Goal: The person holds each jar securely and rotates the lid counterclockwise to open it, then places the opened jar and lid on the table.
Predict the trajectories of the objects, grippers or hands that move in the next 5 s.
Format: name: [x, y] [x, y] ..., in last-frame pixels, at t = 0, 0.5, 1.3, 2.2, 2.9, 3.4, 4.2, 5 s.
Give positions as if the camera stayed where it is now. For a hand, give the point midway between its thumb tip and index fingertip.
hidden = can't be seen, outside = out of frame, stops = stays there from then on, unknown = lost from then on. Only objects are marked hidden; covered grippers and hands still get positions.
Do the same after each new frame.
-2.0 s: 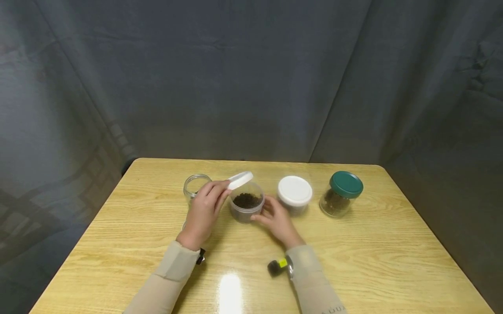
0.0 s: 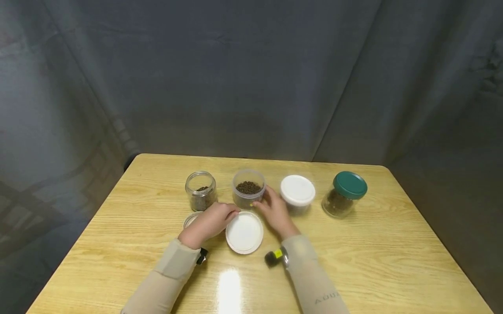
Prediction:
left hand: [241, 217] [241, 219] [231, 223] [230, 222] [229, 222] [249, 214] [283, 196] [290, 197]
right hand: [259, 194] [260, 194] [260, 194] [260, 194] [268, 206] [286, 216] [314, 205] [310, 202]

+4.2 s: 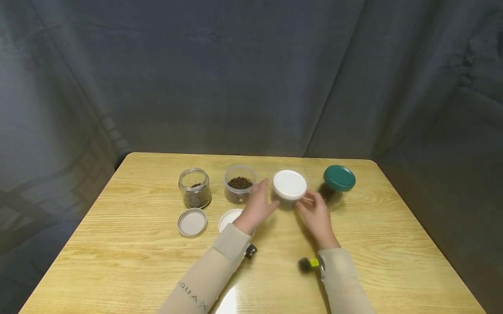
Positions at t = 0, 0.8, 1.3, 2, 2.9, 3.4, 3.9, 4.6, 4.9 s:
white plastic lid: [289, 184] [288, 184] [288, 188] [286, 193] stops
clear plastic jar of coffee beans: [288, 203] [288, 203] [288, 207] [285, 212] stops
left hand: [276, 191] [283, 192] [282, 196] [280, 201] stops

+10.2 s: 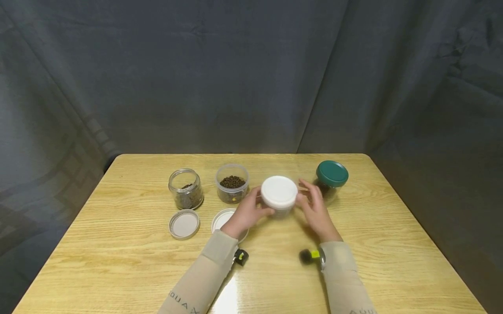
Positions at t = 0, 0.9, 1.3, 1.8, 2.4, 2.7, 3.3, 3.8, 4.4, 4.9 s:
white plastic lid: [279, 191] [277, 191] [278, 189] [292, 182] [310, 186] [312, 197] [299, 219] [290, 223] stops
clear plastic jar of coffee beans: [279, 211] [277, 212] [277, 208] [278, 198] [278, 196] [278, 191] [279, 186] stops
left hand: [273, 199] [273, 199] [273, 199] [274, 199] [274, 197] [274, 194] [273, 190] stops
right hand: [301, 189] [282, 203] [285, 200] [304, 189] [328, 182] [326, 183] [306, 204] [297, 210] [297, 214] [296, 216]

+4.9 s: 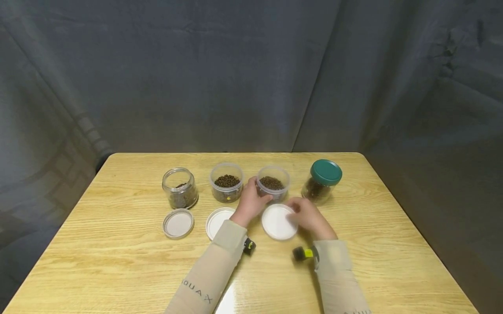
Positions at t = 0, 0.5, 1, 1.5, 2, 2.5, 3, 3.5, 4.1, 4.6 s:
tall glass jar of coffee beans: [316, 189] [316, 189] [316, 189] [316, 189] [316, 189] [316, 189] [321, 189] [322, 191] [321, 200] [322, 206]
green lid: [326, 172] [326, 172] [326, 172] [326, 172] [326, 172] [326, 172] [326, 171] [326, 171] [327, 180] [328, 185]
right hand: [290, 214] [291, 215] [291, 213] [295, 211] [315, 206] [339, 188] [343, 182] [340, 181] [339, 191] [344, 192]

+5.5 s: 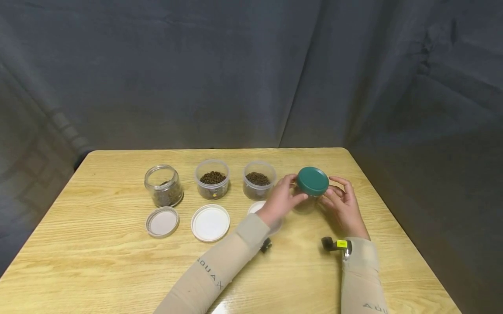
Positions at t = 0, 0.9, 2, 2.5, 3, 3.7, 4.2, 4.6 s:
right hand: [332, 185] [331, 184] [329, 185] [326, 185] [329, 186] [325, 189] [318, 192] [319, 191]

